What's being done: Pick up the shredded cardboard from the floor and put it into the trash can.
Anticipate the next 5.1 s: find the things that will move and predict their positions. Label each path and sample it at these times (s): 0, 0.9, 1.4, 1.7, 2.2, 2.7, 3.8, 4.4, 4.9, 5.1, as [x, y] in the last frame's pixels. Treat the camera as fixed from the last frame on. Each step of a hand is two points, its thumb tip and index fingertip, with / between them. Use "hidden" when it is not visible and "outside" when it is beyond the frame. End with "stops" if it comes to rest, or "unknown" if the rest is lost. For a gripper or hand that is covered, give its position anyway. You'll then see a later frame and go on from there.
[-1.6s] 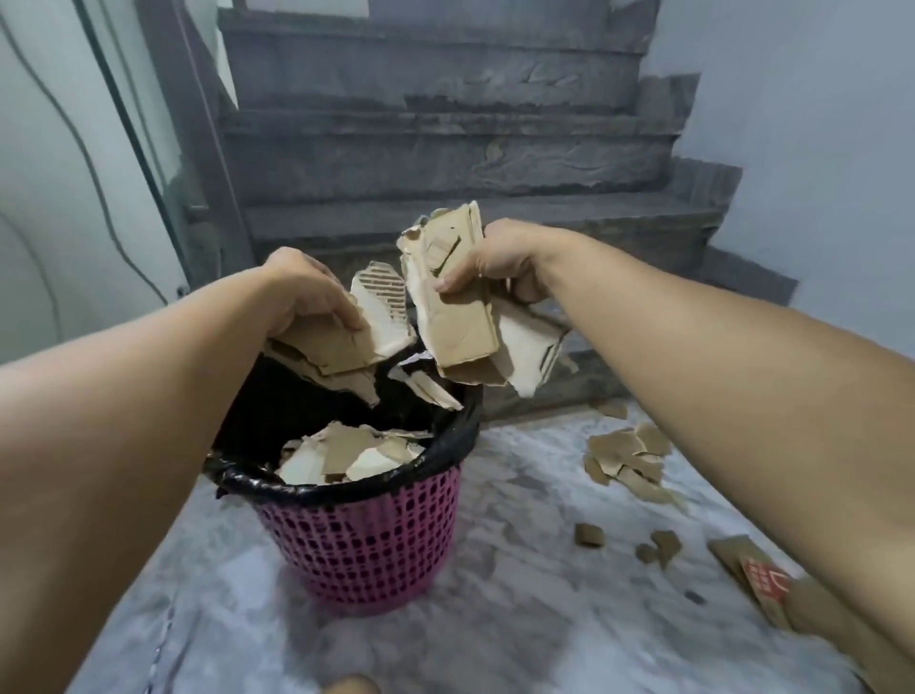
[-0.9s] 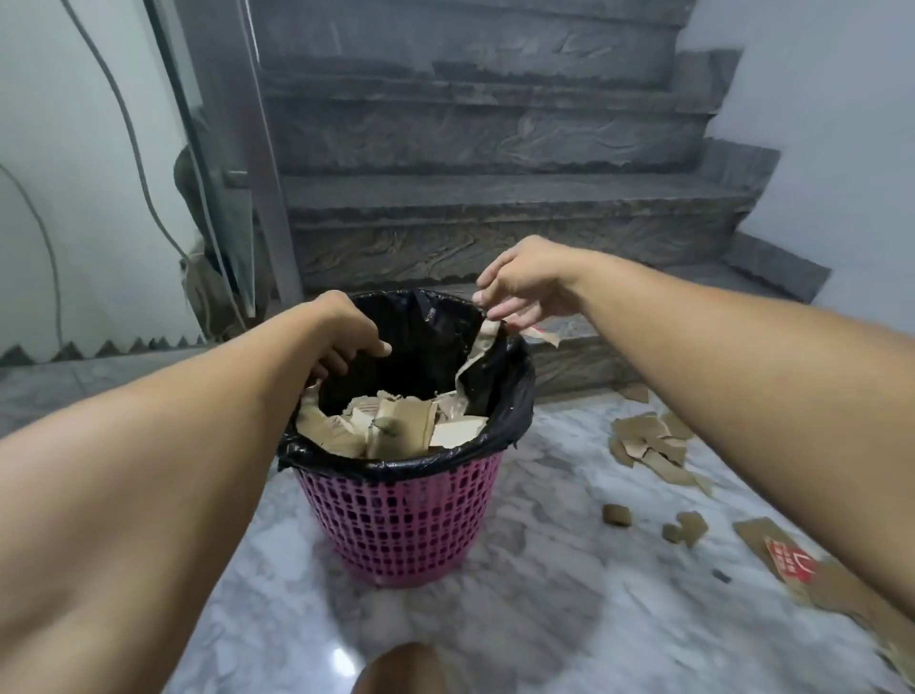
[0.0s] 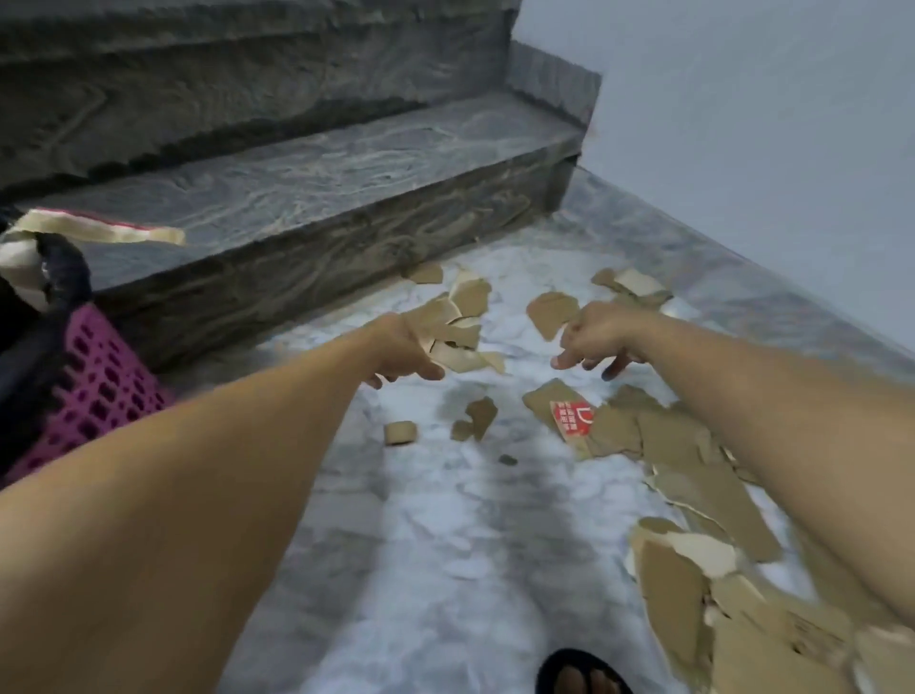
bunch of torn cardboard pieces: [550, 379] [577, 424] [529, 402] [519, 392] [519, 373] [534, 374] [515, 364] [510, 348] [532, 355] [533, 362]
left hand: [443, 374]/[416, 369] [560, 430]/[538, 375] [520, 386]/[470, 334] [493, 350]/[420, 321] [504, 328]/[444, 331] [542, 366]/[494, 346] [488, 395]/[425, 355] [477, 292]/[439, 267] [515, 307]/[481, 286] [527, 325]/[498, 292]
right hand: [553, 369]/[567, 357] [632, 446]/[654, 403] [585, 462]/[579, 379] [582, 438]/[578, 370] [557, 385]/[582, 312] [551, 406]/[573, 360] [553, 316]/[561, 309] [568, 294]/[605, 280] [576, 286]/[600, 276] [579, 291]/[598, 279]

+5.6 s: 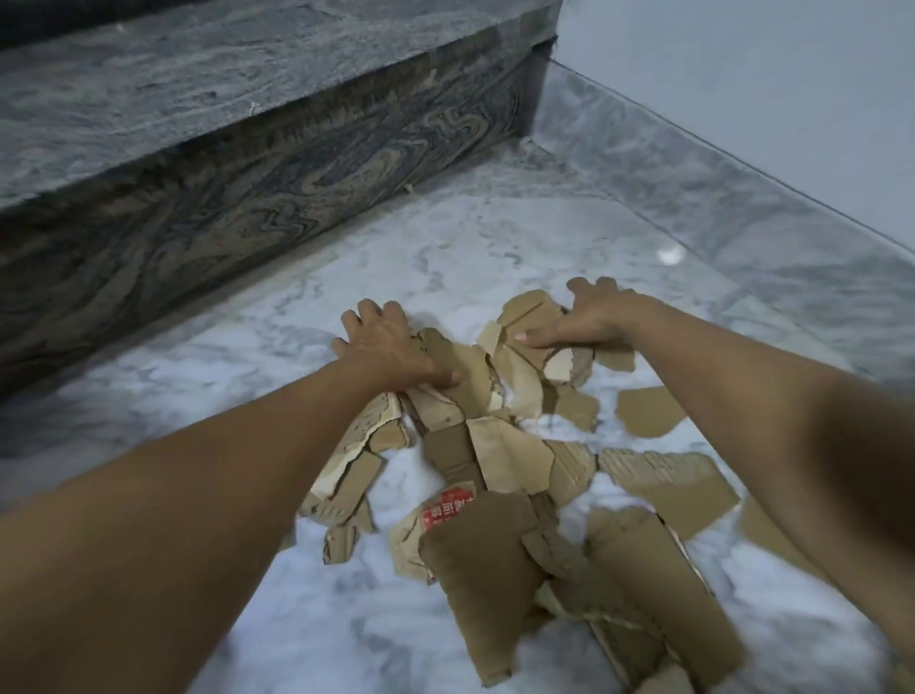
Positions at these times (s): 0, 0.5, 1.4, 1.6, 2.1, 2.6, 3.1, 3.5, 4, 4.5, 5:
bunch of torn cardboard pieces: [486, 436] [483, 444] [462, 510] [455, 511] [452, 517] [414, 439] hidden hidden outside stops
left hand: [461, 373]/[402, 323] [446, 416]/[403, 363] [353, 484]/[330, 435] [371, 494]/[298, 444] [360, 522]/[298, 443] [110, 486]/[99, 361] unknown
right hand: [516, 343]/[571, 279] [496, 390]/[525, 343] [514, 553]/[519, 443] [497, 613]/[483, 456] [504, 587]/[510, 452] [503, 574]/[483, 427] unknown

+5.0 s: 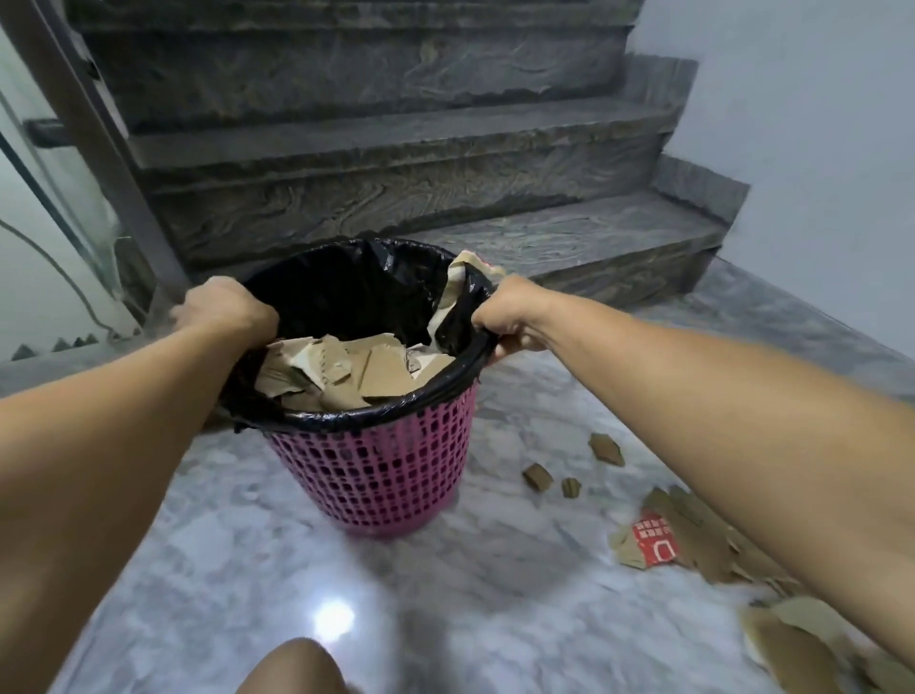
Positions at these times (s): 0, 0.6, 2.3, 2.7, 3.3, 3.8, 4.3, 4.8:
pink trash can with black liner: [369, 401] [473, 381] stops
bunch of torn cardboard pieces: [815, 644] [815, 644] [845, 649] [875, 693] outside outside outside outside
left hand: [258, 320]/[220, 315] [427, 287]/[379, 270] [712, 497]/[653, 440] [777, 587]/[712, 503] [778, 587]/[683, 515] [799, 609]/[710, 536] [855, 634]/[741, 560] [868, 666]/[835, 626]
right hand: [485, 333]/[470, 317] [606, 292]/[616, 302] outside outside outside outside outside outside

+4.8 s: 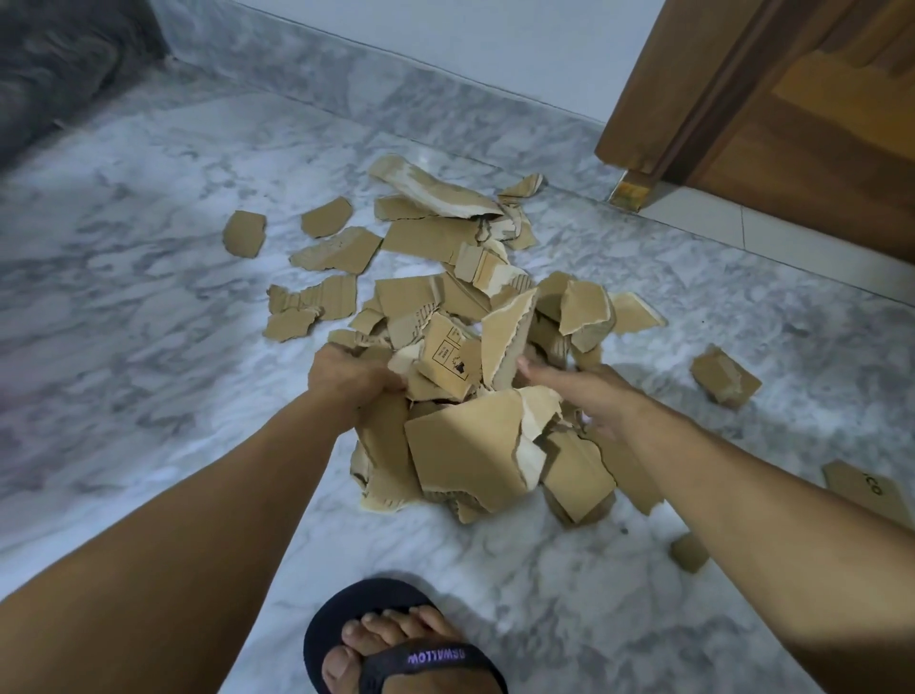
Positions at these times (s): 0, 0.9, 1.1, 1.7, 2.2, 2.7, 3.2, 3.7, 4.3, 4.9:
pink trash can with black liner: outside outside outside outside outside outside outside outside outside [104, 40]
bunch of torn cardboard pieces: [457, 408] [447, 419] [443, 415] [390, 294] outside outside outside stops
left hand: [409, 375]/[373, 365] [398, 395]/[366, 354] [391, 397]/[367, 360] [219, 279]/[192, 231] unknown
right hand: [510, 358]/[553, 370] [465, 441]/[506, 355] [463, 438]/[499, 361] [423, 282]/[420, 245] outside unknown

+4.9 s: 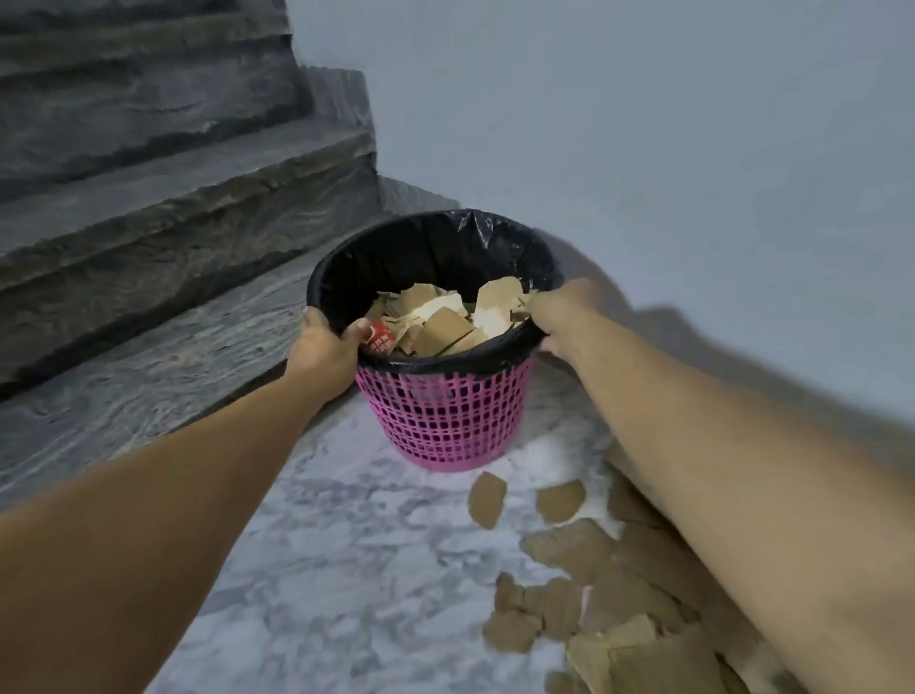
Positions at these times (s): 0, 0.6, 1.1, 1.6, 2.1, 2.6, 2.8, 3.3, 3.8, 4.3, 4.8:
pink trash can with black liner: [443, 351] [452, 332] [454, 323] [507, 346] [514, 340] stops
bunch of torn cardboard pieces: [650, 644] [650, 644] [650, 644] [650, 644] [650, 644] [650, 644] outside [648, 691] outside [718, 514] [509, 263]
left hand: [362, 315]/[326, 317] [429, 314]/[339, 275] [427, 308]/[341, 256] [447, 332]/[397, 266] [434, 397]/[424, 395] [545, 546]/[490, 480] [572, 575]/[517, 509] [633, 672]/[579, 555] [626, 638]/[624, 621] [649, 432]/[646, 423] [482, 251]/[478, 254]
right hand: [519, 315]/[527, 307] [545, 268]/[548, 284] [540, 262]/[544, 278] [604, 313]/[609, 322] [678, 474]/[689, 500] outside outside outside outside [786, 584]/[805, 584] [611, 269]/[616, 254]

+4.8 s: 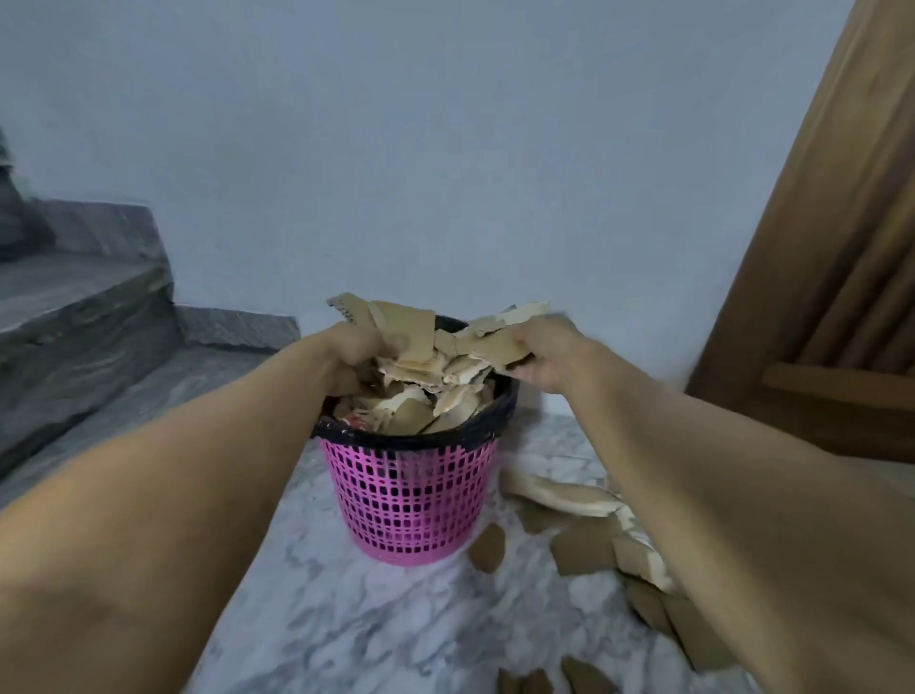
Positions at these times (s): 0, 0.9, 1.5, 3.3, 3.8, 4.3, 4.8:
bunch of torn cardboard pieces: [433, 358] [397, 404] hidden hidden hidden hidden hidden
bunch of torn cardboard pieces: [658, 587] [658, 587] [658, 587] [856, 654] [819, 642] [813, 638] [821, 622]
left hand: [399, 355]/[386, 359] [580, 383]/[568, 379] [792, 666]/[740, 607] [783, 600]/[710, 571] [718, 604]/[634, 568] [751, 630]/[690, 606] [715, 618]/[684, 595]
right hand: [510, 344]/[504, 334] [740, 418]/[735, 434] outside [871, 667]/[912, 689] [849, 656]/[908, 691] [823, 668]/[841, 678] [898, 693]/[897, 688]

